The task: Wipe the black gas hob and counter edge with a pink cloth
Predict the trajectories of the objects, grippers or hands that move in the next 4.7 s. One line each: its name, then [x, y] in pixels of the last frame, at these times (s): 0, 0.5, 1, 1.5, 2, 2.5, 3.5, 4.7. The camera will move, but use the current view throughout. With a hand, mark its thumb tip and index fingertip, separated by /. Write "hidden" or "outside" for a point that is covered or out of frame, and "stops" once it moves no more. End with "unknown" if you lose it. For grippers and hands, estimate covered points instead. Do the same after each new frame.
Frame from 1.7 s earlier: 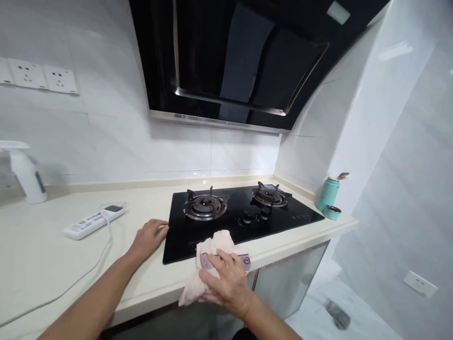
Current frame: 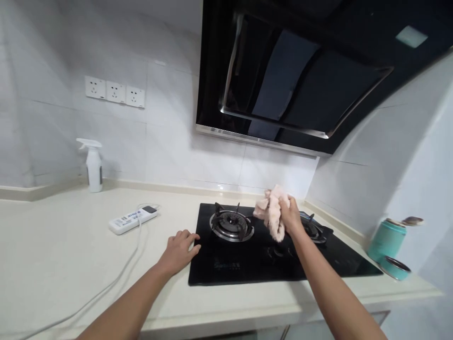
pink cloth with purple trim: [273, 211] [260, 220] [262, 222] [263, 239] [242, 254] [207, 264] [336, 275] [338, 285]
left hand: [198, 244]/[200, 241] [198, 246]/[201, 242] [199, 246]/[200, 241] [199, 246]/[200, 240] [199, 242]/[200, 240] [195, 234]/[196, 239] stops
right hand: [281, 199]/[281, 196] [257, 218]/[256, 215] [258, 221]/[259, 217] [259, 236]/[261, 235] [239, 265]/[243, 255] [199, 293]/[206, 276] [335, 279]/[340, 276] [355, 317]/[345, 289]

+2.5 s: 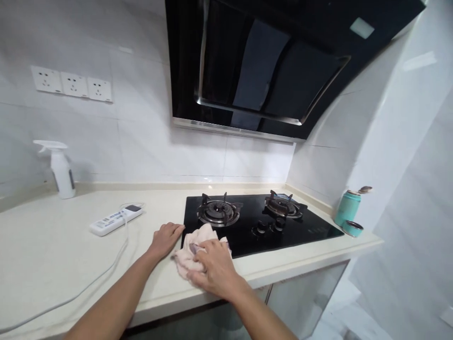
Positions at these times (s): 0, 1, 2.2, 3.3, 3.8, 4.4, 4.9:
pink cloth with purple trim: [195, 250] [308, 242] [310, 250] [197, 283] [241, 270] [260, 273] [155, 307]
left hand: [182, 226]/[185, 231] [186, 229]/[186, 232] [184, 229]/[183, 232] [200, 230]/[200, 225] [239, 297]/[243, 262] [280, 298]/[284, 275] [142, 335]/[155, 288]
right hand: [189, 275]/[196, 260] [307, 245]/[311, 242] [322, 272]/[315, 252] [205, 292]/[206, 275] [260, 263]/[255, 247] [277, 242]/[276, 239] [278, 245]/[277, 240]

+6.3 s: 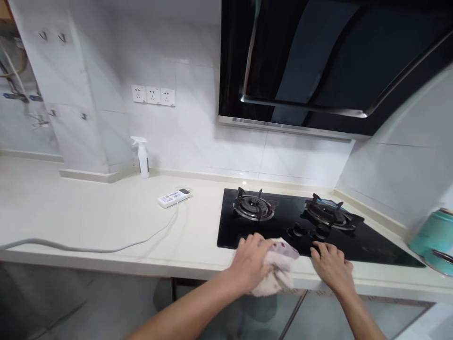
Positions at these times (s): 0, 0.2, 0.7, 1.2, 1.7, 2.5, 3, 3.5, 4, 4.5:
pink cloth with purple trim: [275, 266] [258, 233] [232, 236] [214, 202] [217, 209] [203, 225] [190, 222] [143, 248] [254, 256] [300, 269]
left hand: [273, 265]/[275, 243] [269, 240]/[265, 216] [242, 251]/[239, 230] [223, 206]/[219, 198] [230, 215]/[227, 206] [206, 237]/[206, 224] [188, 233]/[189, 222] [141, 264]/[157, 249] [275, 287]/[274, 258] [285, 267]/[288, 241]

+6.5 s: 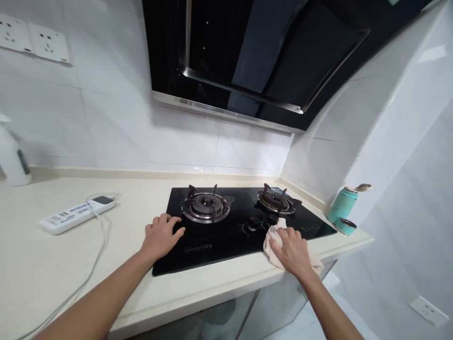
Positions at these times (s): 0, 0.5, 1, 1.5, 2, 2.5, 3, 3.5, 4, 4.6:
pink cloth with purple trim: [282, 247] [263, 228] [258, 212] [248, 213] [236, 214] [234, 224] [188, 268] [282, 259] [292, 201] [245, 210]
right hand: [273, 238]/[276, 232] [263, 215]/[265, 207] [257, 212]/[258, 205] unknown

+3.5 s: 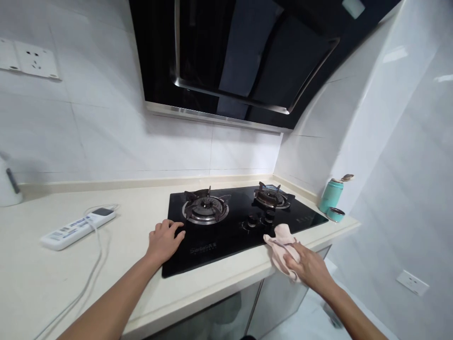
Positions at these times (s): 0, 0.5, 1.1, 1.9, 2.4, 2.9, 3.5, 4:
pink cloth with purple trim: [283, 250] [288, 196] [245, 209] [258, 202] [285, 231] [327, 212] [291, 222] [200, 266]
right hand: [289, 258]/[288, 258] [281, 194]/[281, 189] [248, 213]/[247, 206] [257, 211]/[261, 206] [283, 234]/[290, 239] [326, 207]/[334, 203] [289, 223]/[291, 217] [189, 300]/[199, 266]

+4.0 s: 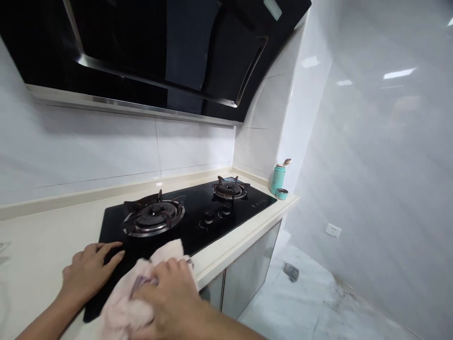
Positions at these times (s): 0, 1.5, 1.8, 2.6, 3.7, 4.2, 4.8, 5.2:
pink cloth with purple trim: [140, 293] [209, 265] outside [246, 210] [216, 210] [197, 206] [180, 233] [196, 254]
right hand: outside/[139, 294] [213, 282]/[205, 253] outside [242, 204]/[252, 199] [219, 218]/[213, 215] [191, 207]/[195, 199] [173, 233]/[178, 226] [199, 257]/[192, 249]

